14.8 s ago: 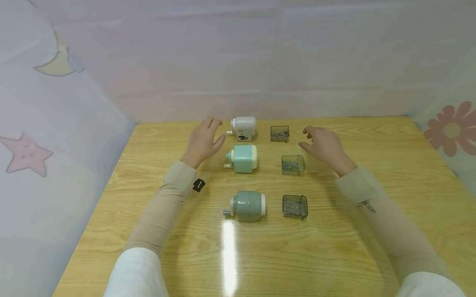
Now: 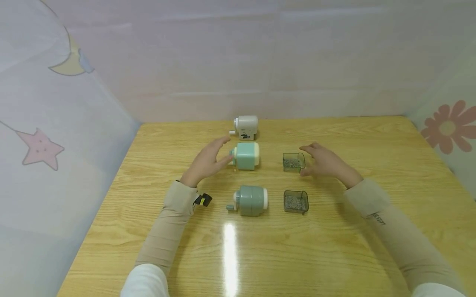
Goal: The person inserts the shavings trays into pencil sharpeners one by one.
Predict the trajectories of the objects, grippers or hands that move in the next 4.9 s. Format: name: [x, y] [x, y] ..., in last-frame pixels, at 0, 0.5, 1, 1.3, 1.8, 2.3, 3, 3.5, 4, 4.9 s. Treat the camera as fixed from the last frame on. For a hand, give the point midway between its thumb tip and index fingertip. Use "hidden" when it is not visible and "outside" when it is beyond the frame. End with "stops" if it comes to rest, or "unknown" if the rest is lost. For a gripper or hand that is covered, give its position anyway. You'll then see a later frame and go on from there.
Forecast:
clear green shavings tray: [294, 162] [294, 162] [293, 162] [292, 162] [283, 162] [277, 163] [271, 161] [268, 161] [267, 161] [264, 161]
left hand: [236, 147] [236, 148] [242, 148] [244, 149] stops
right hand: [306, 161] [304, 163] [304, 162] [302, 162] [294, 162] [287, 162] [281, 162] [278, 160] [275, 161] [271, 160]

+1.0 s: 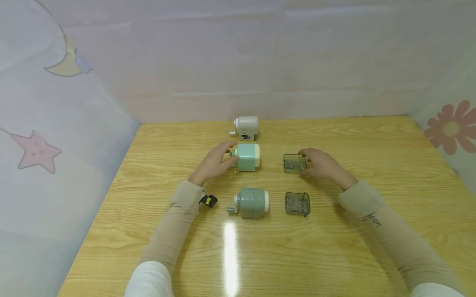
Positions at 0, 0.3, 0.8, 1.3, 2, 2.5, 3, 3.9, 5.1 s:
clear green shavings tray: [295, 163] [293, 163] [284, 163] [278, 164] [272, 163] [269, 162] [267, 162] stops
right hand: [305, 164] [303, 163] [295, 163] [288, 164] [282, 163] [279, 162] [276, 162] [272, 161] [267, 161]

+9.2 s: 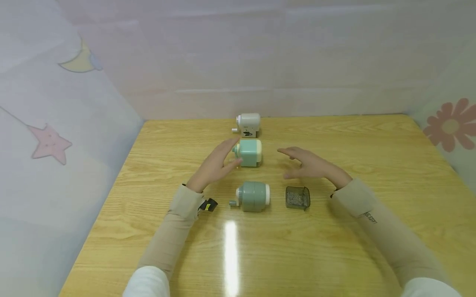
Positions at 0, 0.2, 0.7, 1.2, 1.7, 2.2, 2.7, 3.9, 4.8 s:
dark translucent rounded shavings tray: [297, 197] [297, 197] [297, 197] [297, 197] [297, 197] [298, 197] [298, 197] [288, 203] [282, 203]
left hand: [246, 147] [245, 153] [242, 165] [240, 167] [238, 169] [241, 175] [249, 185] [253, 192] [253, 193]
right hand: [285, 163] [291, 166] [302, 175] [308, 187] [307, 198] [306, 201] [308, 201] [297, 206] [291, 207]

